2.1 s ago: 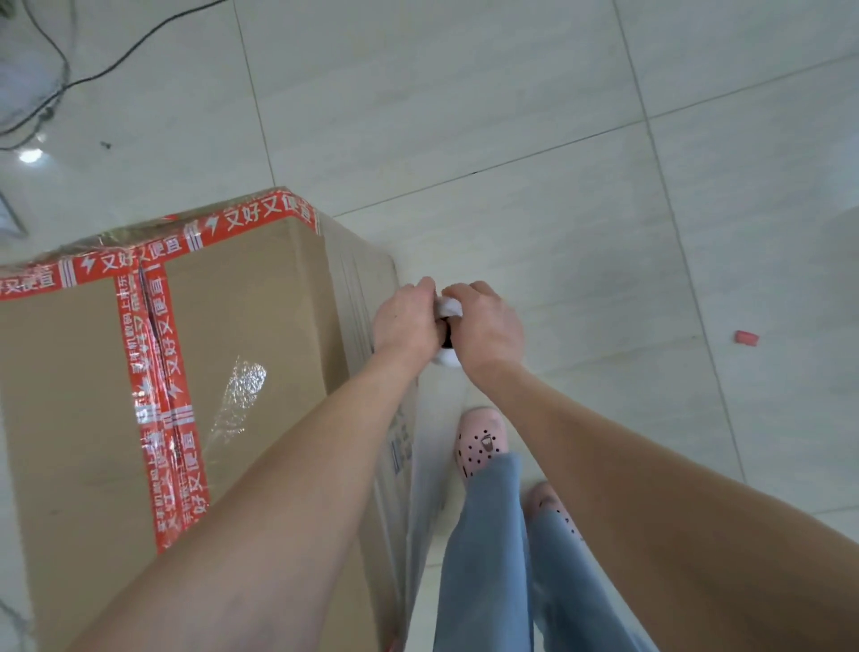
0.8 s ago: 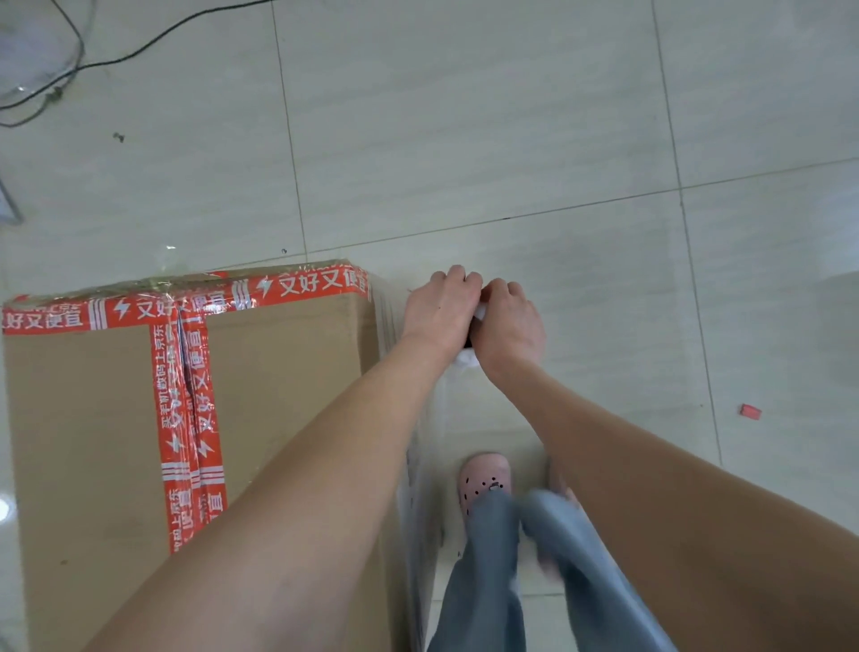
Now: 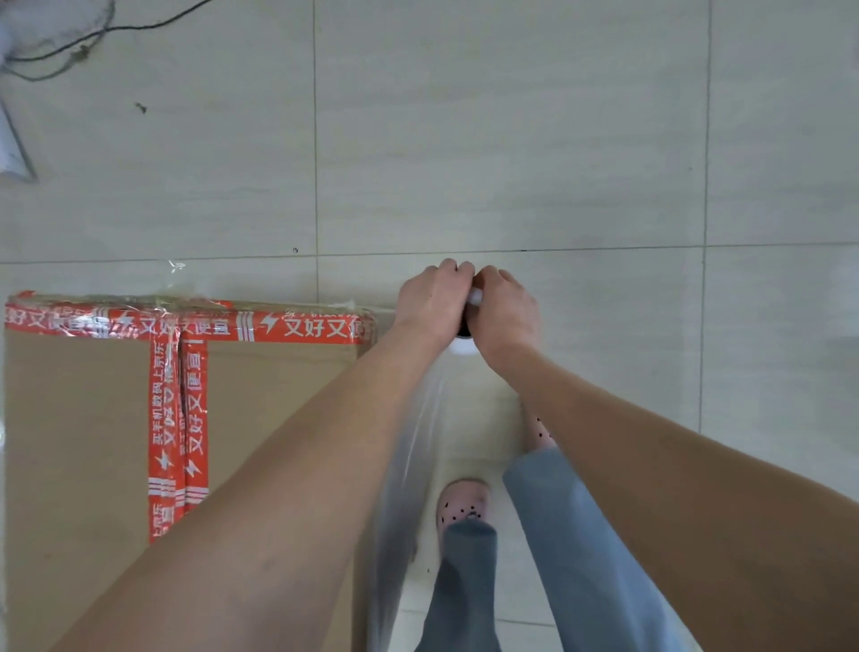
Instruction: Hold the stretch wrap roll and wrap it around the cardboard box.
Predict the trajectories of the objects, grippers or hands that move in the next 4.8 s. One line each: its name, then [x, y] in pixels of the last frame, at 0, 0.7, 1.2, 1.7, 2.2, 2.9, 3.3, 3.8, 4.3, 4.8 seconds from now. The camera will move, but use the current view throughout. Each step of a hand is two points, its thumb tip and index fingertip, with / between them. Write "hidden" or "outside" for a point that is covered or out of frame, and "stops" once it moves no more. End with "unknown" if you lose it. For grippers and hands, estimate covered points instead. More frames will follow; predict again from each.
stretch wrap roll: [466, 323] [410, 268] [403, 268] [344, 240] [335, 217] [293, 207] [249, 191] [229, 178] [184, 202] [171, 202]
left hand: [453, 291]/[457, 278] [395, 253]/[397, 227] [390, 249]/[395, 235] [326, 237]/[308, 231] [313, 207]/[303, 200] [271, 195]/[270, 179] [230, 197]/[219, 198] [206, 182]/[198, 182] [173, 213]/[165, 228] [150, 203]/[141, 199]
right hand: [482, 301]/[477, 292] [412, 257]/[426, 244] [404, 256]/[415, 247] [349, 235]/[366, 215] [344, 202]/[348, 178] [299, 200]/[306, 186] [252, 169]/[249, 154] [221, 151]/[213, 150] [177, 186]/[189, 170] [165, 189]/[169, 181]

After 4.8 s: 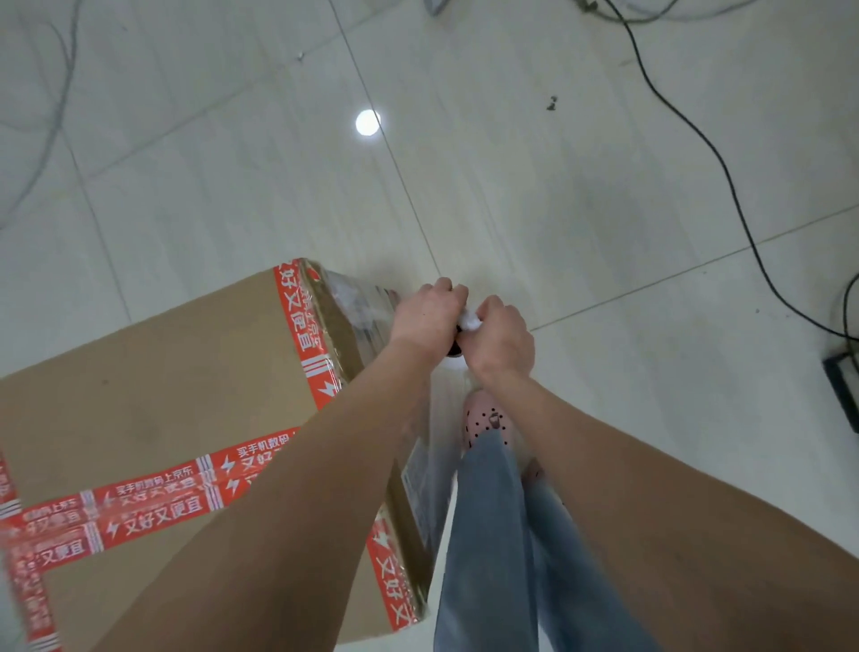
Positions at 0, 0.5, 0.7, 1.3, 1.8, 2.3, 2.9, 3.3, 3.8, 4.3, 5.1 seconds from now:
stretch wrap roll: [458, 339] [423, 299] [427, 298] [395, 266] [379, 244] [364, 242] [308, 213] [310, 204] [257, 194] [231, 196] [175, 210]
left hand: [447, 320]/[449, 305] [406, 292]/[392, 281] [410, 279]/[411, 263] [377, 256]/[366, 241] [363, 232]/[354, 224] [354, 222]/[356, 205] [297, 219]/[280, 226] [295, 199]/[289, 183] [244, 198]/[234, 211] [210, 194]/[207, 194] [152, 210]/[152, 210]
right hand: [468, 330]/[478, 321] [440, 298]/[450, 276] [440, 294]/[447, 275] [403, 260]/[424, 249] [392, 222]/[385, 214] [366, 224]/[375, 219] [309, 196]/[322, 185] [310, 187]/[314, 184] [259, 185]/[270, 165] [226, 173]/[223, 171] [161, 185]/[166, 195]

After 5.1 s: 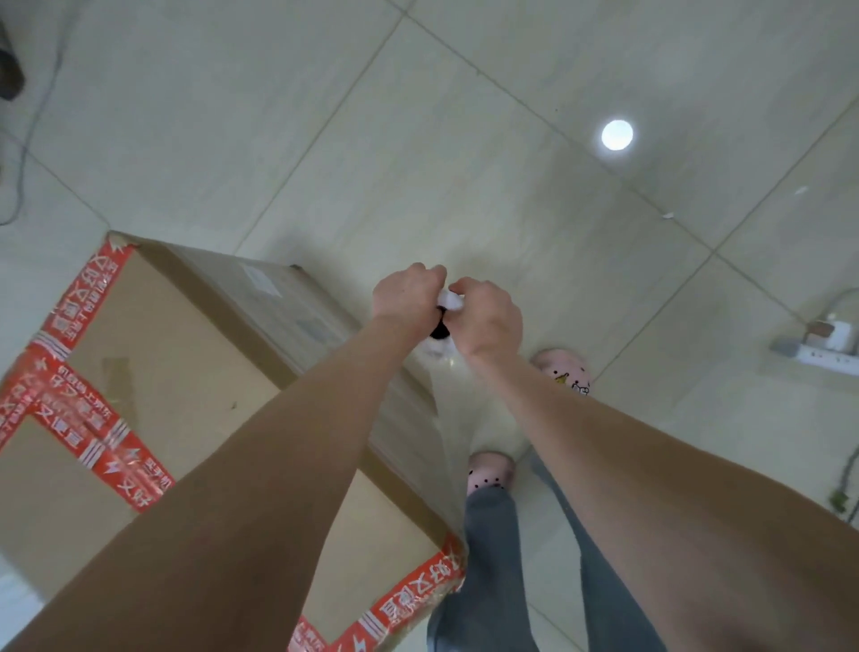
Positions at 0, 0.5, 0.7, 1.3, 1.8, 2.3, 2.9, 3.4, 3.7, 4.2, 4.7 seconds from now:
stretch wrap roll: [442, 323] [400, 286] [407, 285] [359, 247] [333, 227] [280, 214] [246, 196] [218, 200] [223, 204] [158, 203] [137, 215]
left hand: [428, 297]/[428, 286] [386, 281]/[365, 271] [389, 279]/[388, 260] [343, 250]/[327, 255] [311, 213]/[312, 205] [265, 215]/[247, 212] [224, 194]/[216, 187] [191, 195]/[194, 180] [199, 197]/[203, 184] [144, 211]/[130, 212] [113, 215]/[111, 212]
right hand: [460, 302]/[452, 298] [408, 275]/[418, 266] [415, 270]/[416, 271] [367, 226]/[361, 208] [338, 194]/[334, 195] [286, 203]/[290, 185] [247, 173]/[243, 161] [218, 189]/[228, 182] [218, 189]/[226, 185] [158, 187]/[166, 172] [126, 193]/[126, 195]

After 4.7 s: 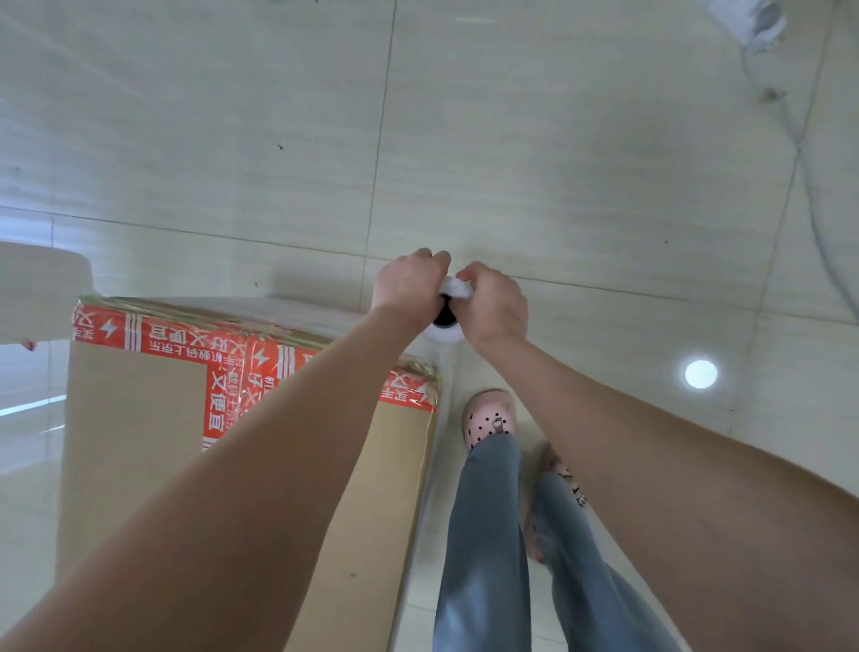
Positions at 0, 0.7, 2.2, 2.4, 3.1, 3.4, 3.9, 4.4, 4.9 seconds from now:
stretch wrap roll: [447, 309] [391, 269] [278, 234] [262, 226] [203, 215] [203, 222] [167, 226] [150, 242] [113, 277]
left hand: [431, 283]/[432, 271] [372, 249]/[374, 236] [263, 242]/[252, 252] [253, 235]/[239, 249] [187, 228]/[177, 237] [185, 221]/[178, 209] [144, 235]/[138, 237] [135, 253]/[125, 243] [100, 291]/[98, 301]
right hand: [464, 294]/[459, 283] [403, 252]/[397, 240] [276, 234]/[293, 207] [267, 206]/[264, 196] [203, 205]/[210, 187] [202, 213]/[206, 203] [164, 217]/[164, 202] [148, 240]/[144, 221] [101, 264]/[98, 251]

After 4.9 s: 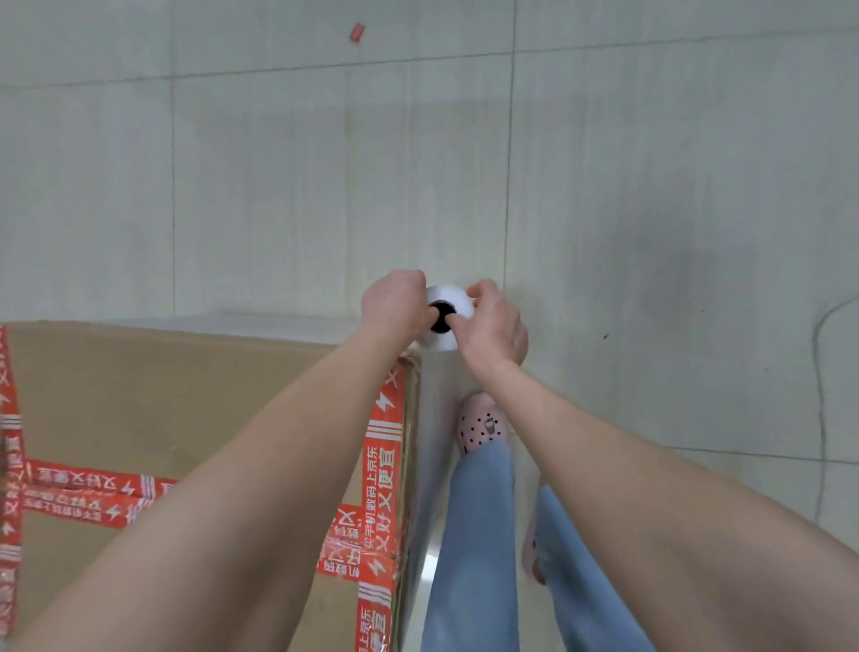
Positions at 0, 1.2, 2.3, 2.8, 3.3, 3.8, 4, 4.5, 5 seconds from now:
stretch wrap roll: [442, 317] [352, 278] [301, 276] [261, 262] [237, 253] [193, 250] [186, 251] [166, 254] [159, 237]
left hand: [425, 303]/[413, 296] [334, 264]/[333, 250] [281, 275]/[278, 255] [237, 270]/[234, 268] [212, 254]/[212, 243] [181, 266]/[176, 270] [181, 263]/[177, 274] [156, 268]/[154, 280] [137, 247]/[135, 249]
right hand: [454, 310]/[468, 291] [355, 261]/[356, 243] [299, 267]/[306, 258] [255, 242]/[251, 228] [240, 239]/[236, 230] [184, 236]/[182, 218] [180, 235]/[186, 224] [153, 231]/[144, 233] [154, 223]/[153, 222]

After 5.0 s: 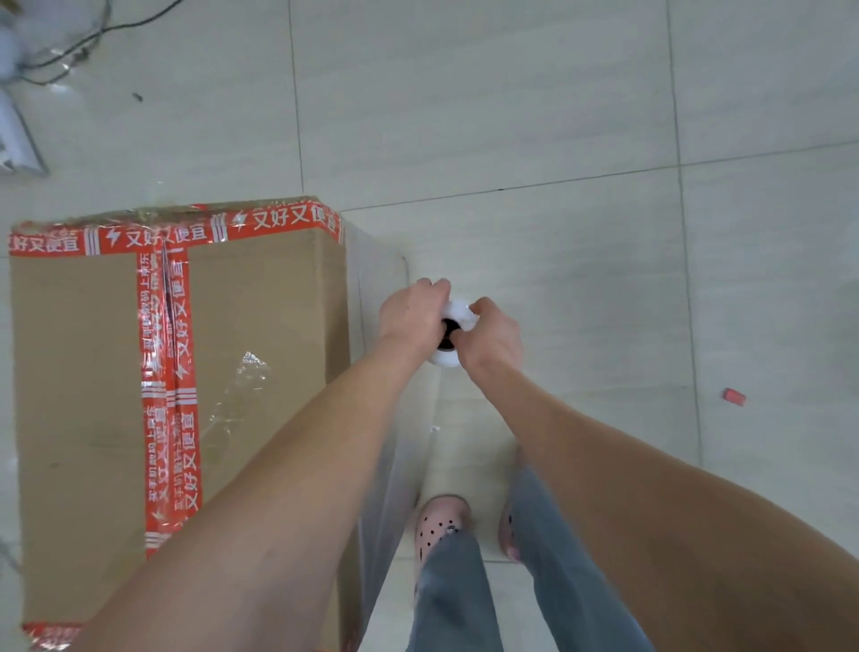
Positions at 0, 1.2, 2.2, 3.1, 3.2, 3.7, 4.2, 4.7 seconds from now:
stretch wrap roll: [450, 333] [415, 240] [361, 187] [307, 161] [308, 161] [250, 144] [237, 133] [186, 126]
left hand: [436, 311]/[436, 299] [404, 222]/[402, 207] [353, 157]/[355, 156] [292, 159]/[290, 139] [293, 155]/[298, 135] [238, 150]/[227, 156] [220, 126]/[223, 120] [178, 137]/[176, 154]
right hand: [464, 331]/[467, 317] [423, 236]/[441, 227] [371, 173]/[379, 169] [311, 157]/[328, 156] [303, 158]/[324, 155] [246, 127]/[253, 112] [236, 121]/[242, 113] [183, 109]/[195, 99]

